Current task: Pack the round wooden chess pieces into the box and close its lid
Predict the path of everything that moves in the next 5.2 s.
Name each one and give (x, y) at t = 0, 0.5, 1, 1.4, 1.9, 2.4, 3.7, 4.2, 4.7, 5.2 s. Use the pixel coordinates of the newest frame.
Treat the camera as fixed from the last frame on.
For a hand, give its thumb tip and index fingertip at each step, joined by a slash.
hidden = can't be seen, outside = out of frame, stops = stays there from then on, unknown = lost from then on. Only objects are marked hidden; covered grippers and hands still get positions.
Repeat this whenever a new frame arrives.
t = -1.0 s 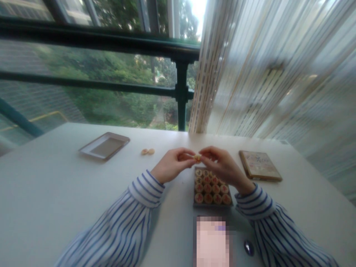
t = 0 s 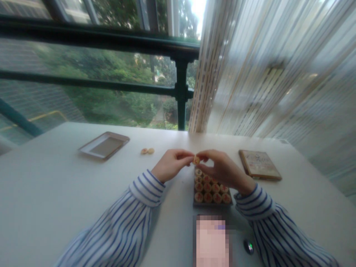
round wooden chess piece: (196, 160) (198, 162) (198, 163) (200, 167) (199, 174) (198, 176) stops
right hand: (199, 166)/(196, 160) (199, 167)/(197, 164) (200, 169)/(198, 165) (201, 172)/(200, 169) (201, 177)/(205, 176) (200, 179)/(205, 178) (203, 180)/(204, 180) stops

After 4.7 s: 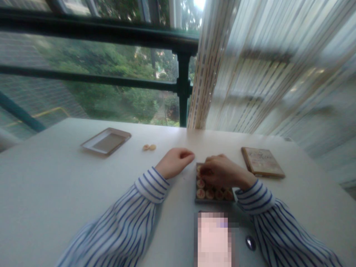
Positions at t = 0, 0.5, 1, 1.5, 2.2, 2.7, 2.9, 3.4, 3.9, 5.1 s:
round wooden chess piece: (146, 148) (146, 148) (146, 148) (146, 148) (146, 148) (147, 148) (146, 148) (145, 148) (144, 140) (164, 137)
left hand: (195, 157)/(196, 159) (194, 156)/(195, 157) (186, 151)/(186, 153) (155, 136)/(154, 137) (146, 146)/(144, 142) (149, 151)/(149, 144) (150, 151)/(150, 144) (148, 149)/(149, 144) (147, 142)/(148, 136) (168, 141)/(168, 130)
right hand: (205, 177)/(205, 177) (205, 176)/(206, 175) (206, 167)/(206, 169) (202, 164)/(201, 166) (179, 151)/(176, 147) (169, 149)/(168, 149) (169, 150)/(168, 149) (170, 151)/(168, 149) (171, 150)/(170, 148) (189, 151)/(186, 147)

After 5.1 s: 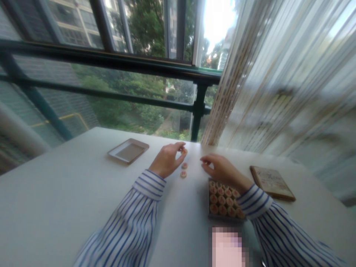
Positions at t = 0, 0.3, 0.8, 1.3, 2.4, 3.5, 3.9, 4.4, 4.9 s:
round wooden chess piece: (184, 151) (190, 155) (197, 159) (204, 162) (210, 169) (217, 176) stops
left hand: (185, 154)/(186, 145) (192, 158)/(193, 147) (198, 163)/(200, 152) (205, 166)/(207, 155) (208, 175)/(209, 163) (219, 251)/(208, 223) (221, 262)/(207, 231) (220, 260)/(207, 232) (219, 259)/(207, 231)
right hand: (204, 166)/(200, 162) (209, 168)/(204, 164) (214, 168)/(210, 163) (213, 168)/(209, 167) (213, 170)/(211, 169) (219, 177)/(218, 177) stops

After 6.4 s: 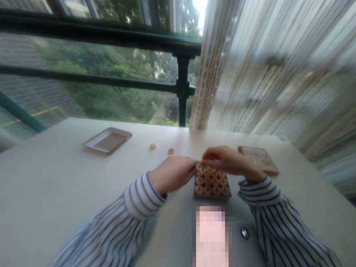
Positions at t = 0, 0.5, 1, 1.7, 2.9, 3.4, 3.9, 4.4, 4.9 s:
round wooden chess piece: (203, 161) (202, 161) (202, 161) (202, 159) (201, 158) (201, 157) (201, 156) stops
left hand: (199, 170)/(193, 174) (197, 156)/(197, 157) (201, 157)/(200, 156) (201, 158)/(203, 162) (199, 156)/(200, 158) (199, 157)/(200, 159) (200, 156)/(201, 158) (198, 152)/(200, 155) (197, 153)/(199, 156)
right hand: (205, 163)/(204, 163) (204, 164)/(203, 163) (204, 162)/(203, 162) (204, 162)/(203, 161) (206, 159)/(202, 157) (206, 159)/(202, 157) (205, 156)/(202, 156) (203, 158)/(198, 154) (203, 159)/(199, 154)

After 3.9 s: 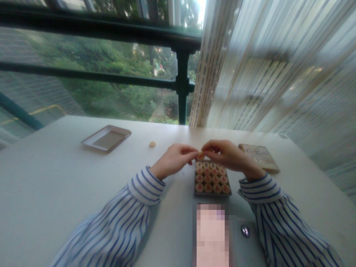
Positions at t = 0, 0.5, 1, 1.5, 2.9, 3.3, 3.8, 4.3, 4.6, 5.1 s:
round wooden chess piece: (201, 154) (200, 152) (199, 153) (199, 155) (200, 157) (200, 158) (202, 158) (203, 160) stops
left hand: (200, 154)/(201, 156) (198, 150)/(200, 153) (197, 151)/(199, 154) (197, 152)/(198, 154) (198, 155)/(199, 158) (198, 156)/(199, 159) (195, 156)/(197, 159) (195, 160)/(195, 159) (195, 161)/(196, 159) (194, 163)/(196, 160)
right hand: (205, 154)/(202, 154) (203, 156)/(199, 152) (203, 157)/(199, 151) (202, 159)/(198, 155) (203, 162)/(199, 157) (203, 162)/(200, 158) (204, 162)/(201, 158) (205, 163)/(203, 162) (204, 163)/(204, 162) (204, 164)/(204, 165)

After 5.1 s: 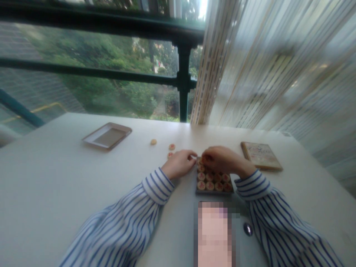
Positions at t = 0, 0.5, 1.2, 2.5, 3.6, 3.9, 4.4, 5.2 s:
left hand: (196, 161)/(198, 158) (196, 161)/(199, 159) (194, 162)/(198, 158) (195, 162)/(199, 158) (199, 163)/(199, 158) (198, 165)/(199, 158) (184, 146)/(183, 141) (163, 139)/(165, 135)
right hand: (205, 162)/(206, 163) (206, 162)/(205, 162) (206, 161)/(204, 163) (206, 161)/(204, 163) (207, 162)/(204, 164) (206, 162)/(204, 163) (207, 157)/(204, 156) (205, 145)/(201, 142)

